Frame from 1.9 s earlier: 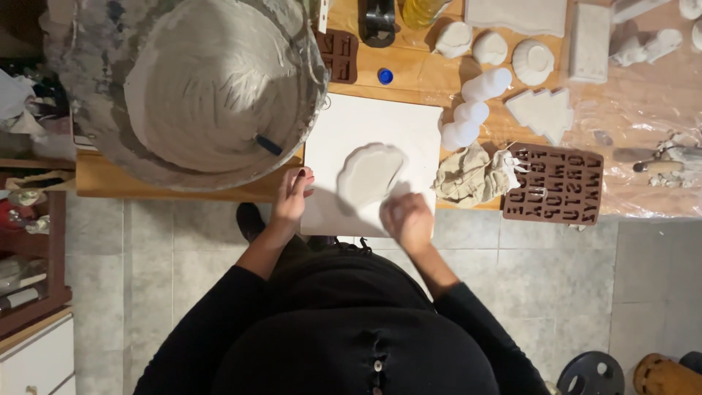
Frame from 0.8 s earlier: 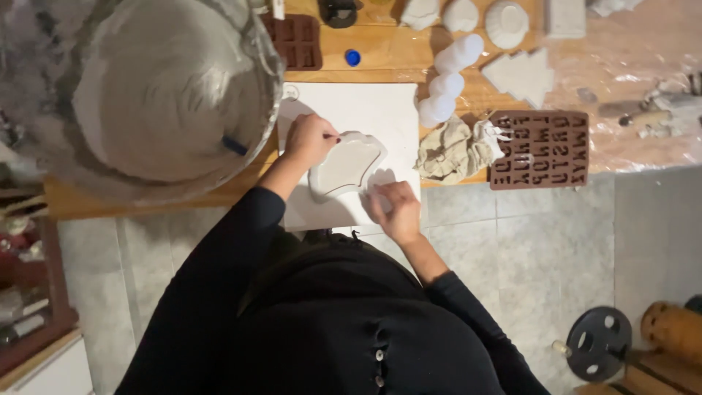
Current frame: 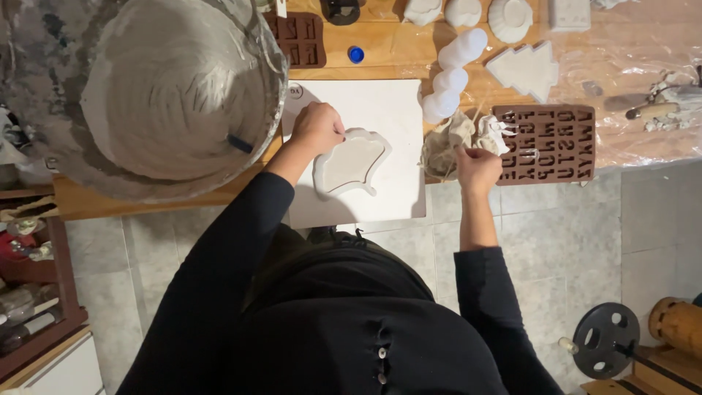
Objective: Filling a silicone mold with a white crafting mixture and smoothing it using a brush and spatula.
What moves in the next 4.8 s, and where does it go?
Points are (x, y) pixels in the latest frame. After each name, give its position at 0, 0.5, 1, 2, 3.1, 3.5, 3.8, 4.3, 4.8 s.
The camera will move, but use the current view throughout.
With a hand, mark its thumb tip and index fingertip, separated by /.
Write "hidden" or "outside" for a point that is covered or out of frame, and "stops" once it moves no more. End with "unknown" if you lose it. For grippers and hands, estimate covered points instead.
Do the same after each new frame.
thin wooden stick: (469, 132) (411, 199) (384, 173) (371, 158) (372, 169) (373, 160) (373, 150) (374, 150) (365, 167)
left hand: (339, 138)/(341, 133) (334, 127)/(342, 128) (338, 130)/(343, 120) (330, 137)/(331, 124) (347, 129)/(348, 119) (341, 121)/(349, 119) (338, 118)/(347, 113) (337, 122)/(345, 108) (328, 122)/(331, 111)
right hand: (458, 146)/(466, 151) (414, 203)/(414, 198) (400, 190)/(397, 184) (379, 165)/(372, 159) (378, 181)/(375, 171) (379, 169)/(375, 162) (378, 162)/(375, 153) (376, 163)/(373, 155) (367, 177)/(365, 169)

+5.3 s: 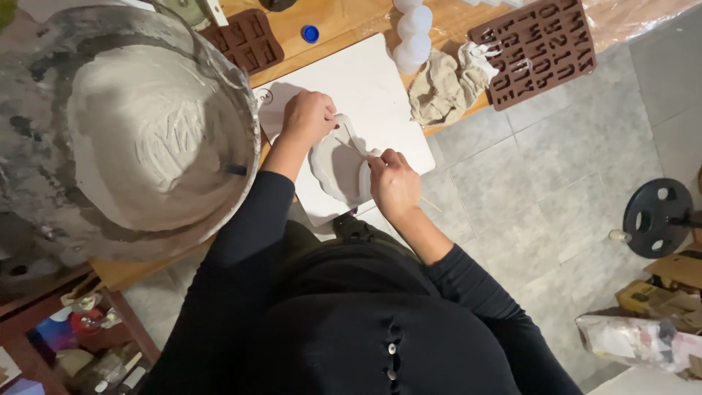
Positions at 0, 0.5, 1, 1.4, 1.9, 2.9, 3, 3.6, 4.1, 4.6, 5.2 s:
leaf-shaped white silicone mold: (340, 162) (335, 162) (325, 158) (325, 156) (323, 164) (334, 167) (336, 171) (339, 170) (342, 138) stops
thin wooden stick: (369, 160) (354, 148) (345, 147) (329, 161) (325, 168) (336, 188) (340, 197) (365, 200) (368, 150) (350, 166) (331, 170)
left hand: (336, 121)/(334, 113) (325, 114)/(333, 106) (314, 118)/(315, 98) (303, 131)/(297, 112) (300, 138)/(292, 122) (301, 141)/(295, 133) (302, 135)/(301, 128) (303, 129)/(303, 128) (311, 142)/(308, 130) (307, 139)/(307, 129) (309, 134)/(302, 120)
right hand: (373, 168)/(368, 161) (364, 162)/(354, 150) (348, 162)/(344, 152) (333, 178)/(330, 165) (326, 184)/(325, 170) (341, 205)/(339, 190) (347, 210)/(347, 200) (369, 207)/(365, 205) (380, 160)/(377, 157) (357, 179)/(350, 170) (334, 182)/(331, 173)

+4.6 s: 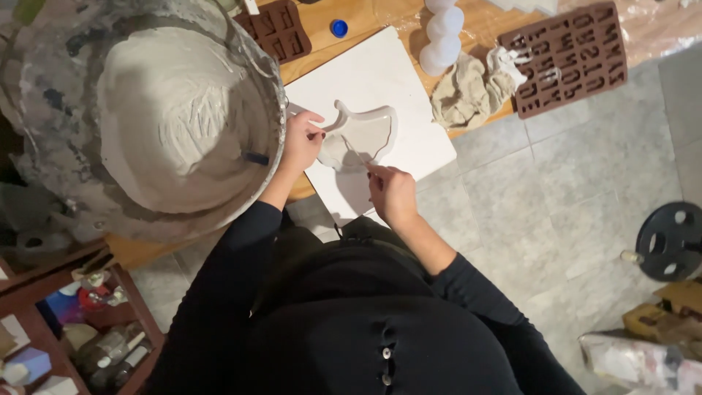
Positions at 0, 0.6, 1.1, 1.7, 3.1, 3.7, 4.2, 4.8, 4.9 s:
leaf-shaped white silicone mold: (355, 137) (359, 133) (355, 130) (349, 145) (340, 156) (337, 158) (333, 157) stops
thin wooden stick: (366, 163) (347, 167) (359, 167) (381, 174) (362, 158) (364, 166) (356, 148) (350, 143) (347, 148)
left hand: (323, 134)/(324, 124) (326, 129)/(320, 114) (324, 133)/(318, 119) (356, 123)/(355, 109) (325, 123)/(321, 109) (341, 119)/(344, 103) (334, 111)/(344, 94) stops
right hand: (373, 177)/(365, 168) (349, 179)/(346, 169) (364, 183)/(358, 169) (389, 189)/(384, 177) (373, 173)/(366, 163) (371, 183)/(368, 173) (360, 165)/(356, 153) (353, 165)/(352, 150) (351, 173)/(353, 154)

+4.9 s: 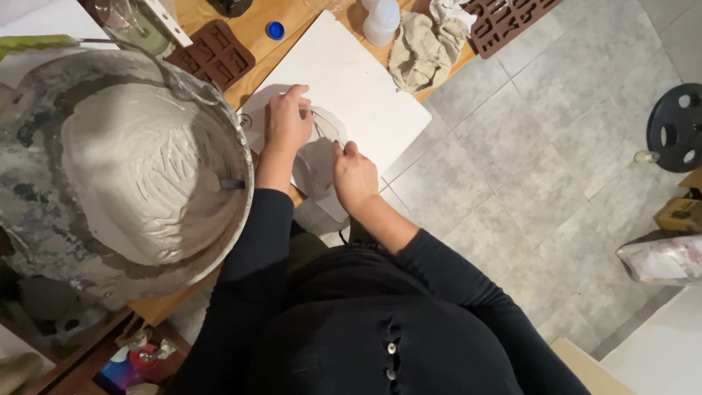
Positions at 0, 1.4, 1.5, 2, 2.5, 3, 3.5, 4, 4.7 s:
leaf-shaped white silicone mold: (318, 153) (341, 120) (341, 119) (337, 123) stops
thin wooden stick: (332, 142) (369, 103) (374, 119) (353, 131) (345, 140) (345, 141) (363, 139) (343, 126) (349, 130)
left hand: (308, 110)/(309, 91) (306, 119)/(297, 111) (309, 120)/(301, 110) (299, 123)/(292, 107) (299, 123)/(289, 106) (301, 128)/(291, 108) (308, 108)/(304, 94) (303, 108)/(296, 88) (304, 108)/(296, 90)
right hand: (343, 165)/(339, 145) (385, 110)/(380, 106) (382, 121)/(373, 118) (359, 141)/(350, 133) (345, 151)/(337, 148) (357, 149)/(347, 142) (374, 152)/(363, 139) (355, 134)/(346, 126) (363, 141)/(349, 130)

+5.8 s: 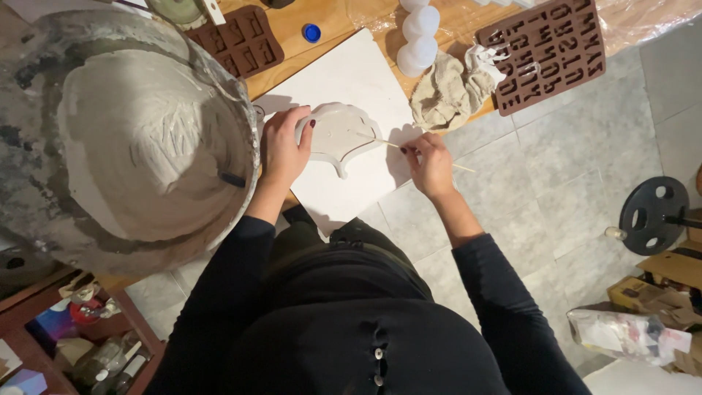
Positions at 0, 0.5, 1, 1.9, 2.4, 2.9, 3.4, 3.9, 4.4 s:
thin wooden stick: (406, 148) (399, 146) (392, 143) (386, 97) (389, 107) stops
spoon with dark blue handle: (223, 177) (223, 177) (223, 177) (223, 177) (223, 177) (223, 177) (223, 177) (223, 177) (220, 147)
left hand: (311, 123)/(309, 111) (309, 123)/(307, 110) (310, 126)/(306, 112) (338, 125)/(343, 116) (465, 111)/(451, 107) (441, 132)/(450, 114) (319, 157)/(305, 129) (295, 206)/(281, 187) (73, 172)/(60, 146)
right hand: (410, 151)/(406, 147) (408, 146)/(404, 142) (398, 144)/(402, 145) (398, 110)/(400, 111) (476, 131)/(471, 135) (475, 128)/(473, 125) (404, 141)/(402, 129) (395, 123)/(393, 106) (246, 148)/(247, 137)

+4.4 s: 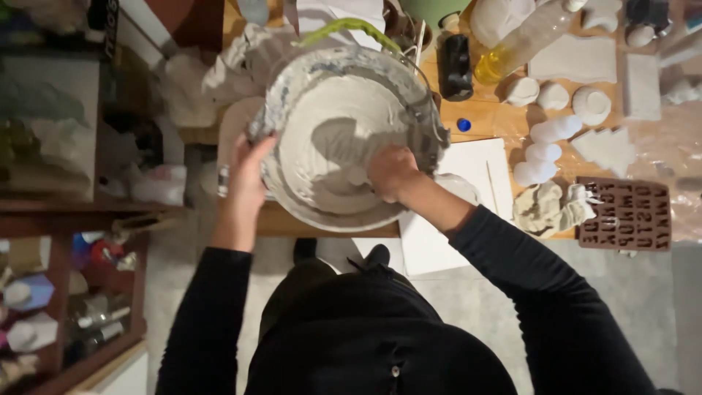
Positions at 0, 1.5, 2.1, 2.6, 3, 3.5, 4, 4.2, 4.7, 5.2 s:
plaster-coated bucket with green handle: (351, 138) (366, 162) (366, 166) (368, 166) (378, 170) (363, 153) (353, 140) (348, 140) (349, 140) (360, 135)
spoon with dark blue handle: (371, 173) (379, 142) (380, 179) (384, 195) (352, 202) (396, 214) (486, 234) (473, 223) (479, 226) (502, 220)
left hand: (271, 141)/(269, 121) (297, 157)/(300, 128) (300, 157)/(306, 127) (308, 161)/(310, 129) (317, 169)/(319, 139) (292, 146)/(288, 118) (278, 132)/(272, 110) (273, 134)/(268, 111) (273, 131)/(270, 112) (238, 128)/(226, 101)
right hand: (385, 182)/(386, 175) (393, 179)/(383, 144) (387, 207)/(374, 177) (392, 208)/(390, 191) (368, 214)/(365, 203) (417, 240)/(408, 227) (489, 261)/(493, 247) (471, 252)/(475, 237) (477, 252)/(481, 238) (512, 252)/(511, 232)

